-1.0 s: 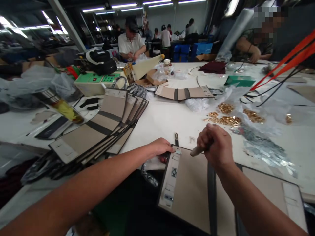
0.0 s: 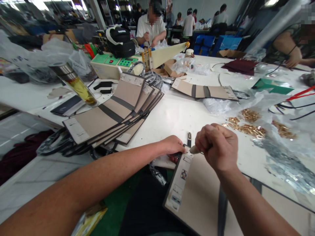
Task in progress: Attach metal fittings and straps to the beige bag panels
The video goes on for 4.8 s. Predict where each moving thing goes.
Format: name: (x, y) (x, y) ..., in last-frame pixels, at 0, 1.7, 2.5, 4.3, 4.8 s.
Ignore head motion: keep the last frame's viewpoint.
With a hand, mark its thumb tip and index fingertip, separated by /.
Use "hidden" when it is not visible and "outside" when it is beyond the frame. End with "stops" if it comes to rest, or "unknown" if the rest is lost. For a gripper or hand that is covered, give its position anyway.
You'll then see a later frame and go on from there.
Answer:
beige bag panel with black stripes: (239, 205) (219, 193) hidden (213, 88) (213, 88)
beige bag panel with black stripes: (111, 110) (111, 110) (111, 110) (96, 117) (95, 110)
left hand: (186, 152)/(183, 152) (185, 167)/(181, 161) (161, 130)/(161, 135) (126, 91)/(125, 88) (106, 103)/(112, 92)
right hand: (201, 129)/(207, 147) (226, 183)/(219, 174) unknown

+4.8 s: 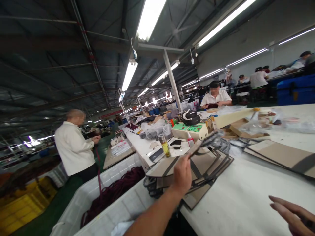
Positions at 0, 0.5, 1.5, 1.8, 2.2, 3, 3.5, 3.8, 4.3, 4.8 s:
beige bag panel with black stripes: (177, 161) (216, 209) (220, 222) (222, 229) (218, 229) (217, 231) (222, 228) (222, 223) (225, 219) (223, 220)
left hand: (189, 162)/(192, 155) outside unknown

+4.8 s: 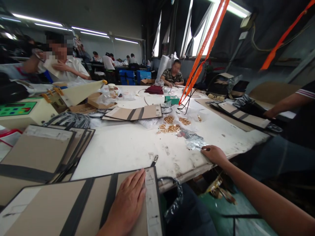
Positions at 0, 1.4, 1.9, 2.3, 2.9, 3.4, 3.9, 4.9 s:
beige bag panel with black stripes: (91, 208) (76, 234) outside outside outside outside outside (85, 221)
small hand tool with taped handle: hidden (196, 162) (158, 175) (155, 173) (158, 173) (157, 173) (188, 158) (184, 142)
small silver metal backing plate: (203, 149) (181, 152) (149, 181) (148, 179) (149, 179) stops
left hand: (144, 189)/(147, 173) (145, 194)/(147, 176) (144, 196)/(145, 179) (144, 196)/(145, 178) (144, 196)/(146, 179) (145, 196)/(149, 179) (146, 196)/(149, 181) (146, 193)/(150, 176)
right hand: (203, 150)/(202, 149) (182, 155)/(183, 153) (149, 181)/(152, 182) (147, 181)/(150, 182) (151, 180)/(151, 180) (152, 180)/(151, 182) (174, 156)/(175, 155) (180, 144)/(181, 143)

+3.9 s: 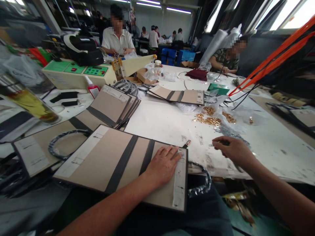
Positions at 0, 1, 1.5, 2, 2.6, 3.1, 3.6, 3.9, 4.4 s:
beige bag panel with black stripes: (129, 165) (135, 158) (137, 156) (133, 163) stops
small hand tool with taped handle: (230, 152) (223, 135) (220, 125) (229, 135) (191, 167) (186, 165) (185, 166) (187, 164) (197, 148)
small silver metal lock plate: hidden hidden hidden (214, 130) (183, 175) (181, 171) stops
right hand: (213, 144)/(213, 144) (218, 136)/(218, 135) (214, 127)/(217, 127) (216, 132)/(217, 133) (185, 173)/(185, 173) (183, 170)/(179, 168) (184, 170)/(177, 162) (182, 167)/(182, 164) (199, 132)/(202, 142)

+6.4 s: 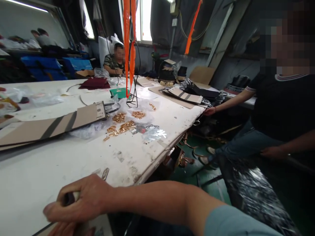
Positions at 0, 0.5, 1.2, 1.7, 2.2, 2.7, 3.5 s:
small hand tool with taped handle: (70, 197) (68, 214) (92, 197) outside (91, 233) outside outside
right hand: (44, 227)/(62, 217) (50, 233)/(77, 216) (73, 202)/(89, 206) (62, 222)/(74, 220) (94, 196)/(104, 208) outside outside

